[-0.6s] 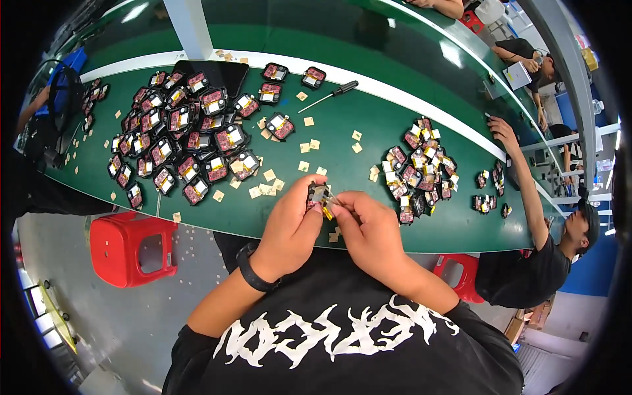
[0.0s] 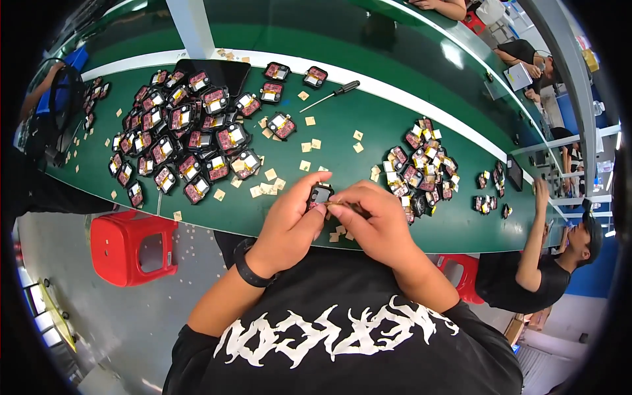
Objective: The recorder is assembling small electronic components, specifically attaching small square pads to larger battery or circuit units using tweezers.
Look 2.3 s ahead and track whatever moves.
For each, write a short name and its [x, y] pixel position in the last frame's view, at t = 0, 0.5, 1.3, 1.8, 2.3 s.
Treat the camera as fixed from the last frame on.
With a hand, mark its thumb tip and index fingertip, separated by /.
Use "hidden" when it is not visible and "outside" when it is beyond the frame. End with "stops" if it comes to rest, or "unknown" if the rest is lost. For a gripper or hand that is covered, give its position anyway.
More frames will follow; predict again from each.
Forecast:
left hand: [320, 207]/[329, 180] [323, 209]/[331, 187] [325, 217]/[335, 193] [321, 217]/[328, 181] [320, 211]/[327, 185]
right hand: [334, 213]/[332, 199] [339, 212]/[338, 198] [332, 212]/[339, 203] [323, 203]/[324, 200] [341, 200]/[337, 200]

